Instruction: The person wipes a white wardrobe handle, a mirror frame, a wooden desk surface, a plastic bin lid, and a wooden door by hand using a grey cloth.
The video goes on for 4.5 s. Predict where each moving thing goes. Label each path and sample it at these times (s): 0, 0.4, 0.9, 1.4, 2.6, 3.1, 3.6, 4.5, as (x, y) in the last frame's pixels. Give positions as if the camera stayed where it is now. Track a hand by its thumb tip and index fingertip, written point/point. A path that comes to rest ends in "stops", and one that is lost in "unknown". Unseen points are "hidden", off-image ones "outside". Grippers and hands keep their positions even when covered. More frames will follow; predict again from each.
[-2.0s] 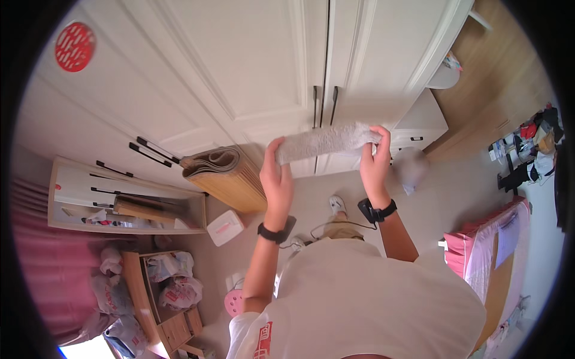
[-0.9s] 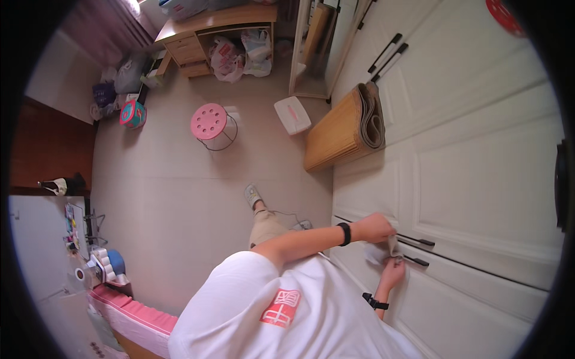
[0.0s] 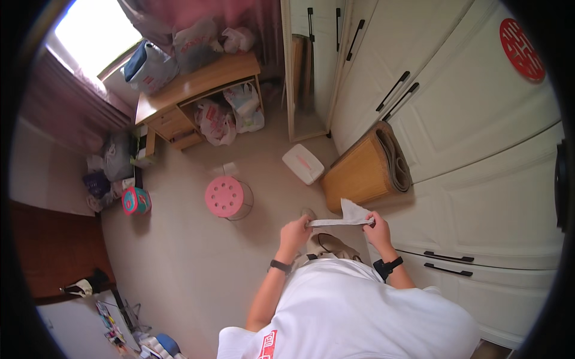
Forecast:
grey cloth: (345, 218) (313, 171) (301, 123) (283, 89) outside outside outside outside
left hand: (312, 227)/(311, 220) (274, 179)/(277, 175) (260, 140)/(262, 136) (247, 85)/(251, 83) outside outside outside outside
right hand: (365, 225)/(368, 220) (337, 168)/(338, 165) (332, 127)/(329, 123) (320, 93)/(322, 92) outside outside outside outside

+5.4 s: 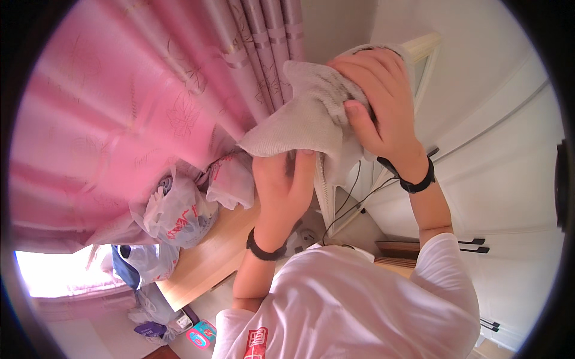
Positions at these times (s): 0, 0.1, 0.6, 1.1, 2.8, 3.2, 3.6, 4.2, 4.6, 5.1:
grey cloth: (322, 112) (318, 110) (340, 135) (332, 204) (269, 269) (265, 253) (254, 231) (262, 231) stops
left hand: (310, 146)/(303, 130) (307, 151)/(309, 135) (310, 167)/(307, 132) (310, 225)/(305, 200) (263, 277)/(271, 274) (244, 265)/(249, 259) (247, 240)/(230, 232) (261, 228)/(247, 218) (260, 228)/(246, 219) (254, 229)/(242, 218)
right hand: (343, 100)/(338, 71) (352, 101)/(345, 66) (352, 179)/(350, 156) (346, 225)/(341, 210) (267, 275)/(257, 264) (291, 246)/(289, 237) (273, 221)/(274, 206) (269, 218)/(277, 214) (267, 219)/(273, 211) (261, 222)/(261, 207)

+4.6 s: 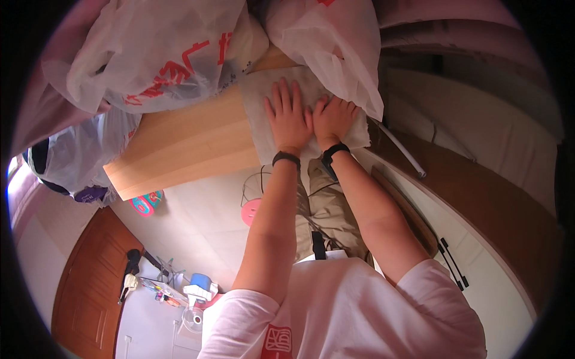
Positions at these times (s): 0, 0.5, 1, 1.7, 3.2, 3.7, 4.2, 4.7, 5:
grey cloth: (305, 111) (304, 110) (247, 122) (191, 141) (187, 141) (188, 143) (146, 162) stops
left hand: (307, 108)/(294, 82) (298, 105)/(289, 79) (240, 127)/(232, 104) (184, 136)/(172, 117) (184, 127)/(173, 108) (186, 139)/(174, 123) (142, 163)/(128, 150) stops
right hand: (324, 99)/(337, 92) (312, 98)/(328, 77) (253, 118)/(266, 94) (198, 130)/(203, 105) (186, 128)/(188, 102) (191, 136)/(193, 113) (151, 158)/(144, 141) stops

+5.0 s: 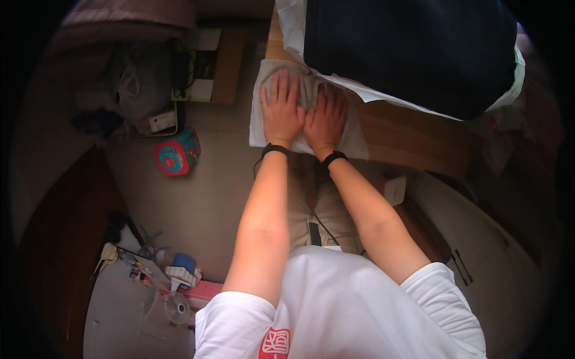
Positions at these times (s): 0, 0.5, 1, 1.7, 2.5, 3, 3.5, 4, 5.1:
grey cloth: (307, 106) (305, 106) (302, 109) (295, 101) (288, 104) stops
left hand: (300, 105)/(297, 76) (298, 101)/(291, 72) (290, 96)/(266, 73) (276, 85)/(274, 89) (265, 90)/(264, 95) stops
right hand: (311, 110)/(322, 88) (311, 106)/(321, 86) (305, 111)/(303, 86) (294, 95)/(288, 68) (288, 100)/(281, 74) (292, 98)/(285, 71) (290, 97)/(285, 71) unknown

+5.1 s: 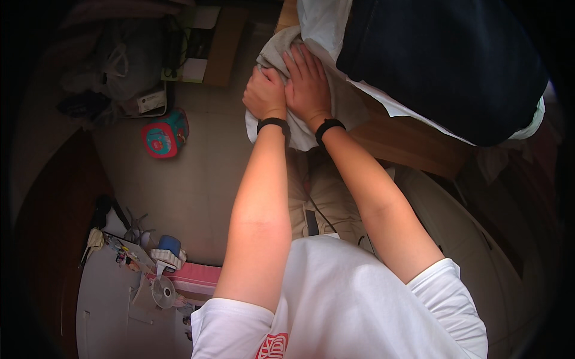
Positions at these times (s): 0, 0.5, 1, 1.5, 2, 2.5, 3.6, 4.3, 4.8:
grey cloth: (288, 88) (285, 85) (278, 89) (340, 103) (411, 133) (423, 136) (389, 122) (284, 84) (280, 82)
left hand: (264, 68)/(263, 74) (260, 64)/(253, 59) (266, 82)/(257, 62) (329, 107)/(323, 83) (409, 135)/(419, 119) (430, 135)/(441, 122) (389, 134)/(392, 113) (278, 96)/(254, 84) (267, 90)/(265, 93)
right hand: (291, 80)/(285, 52) (285, 75)/(283, 50) (281, 89)/(286, 67) (352, 109)/(366, 95) (420, 135)/(431, 132) (436, 136)/(437, 137) (399, 131)/(413, 122) (292, 83)/(287, 57) (274, 68)/(268, 55)

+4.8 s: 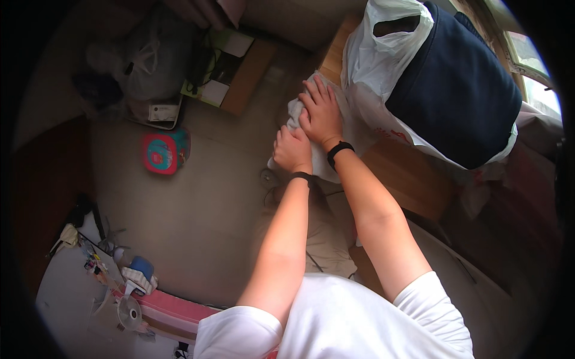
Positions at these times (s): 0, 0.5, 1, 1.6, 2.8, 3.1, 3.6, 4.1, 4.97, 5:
grey cloth: (307, 126) (308, 126) (311, 125) (311, 127) (304, 132) (303, 130) (303, 133) (307, 130) (319, 141) (318, 140)
left hand: (292, 131)/(288, 134) (287, 123)/(288, 129) (283, 121)/(287, 130) (283, 125)/(287, 132) (275, 127)/(278, 133) (274, 125)/(276, 132) (274, 127)/(277, 133) (281, 123)/(285, 130) (310, 133)/(311, 134) (310, 133)/(312, 134)
right hand: (305, 111)/(302, 97) (295, 103)/(298, 101) (289, 101)/(296, 105) (289, 102)/(295, 106) (281, 105)/(286, 107) (280, 105)/(286, 106) (280, 108)/(285, 109) (287, 101)/(294, 104) (307, 100)/(309, 95) (305, 99)/(309, 94)

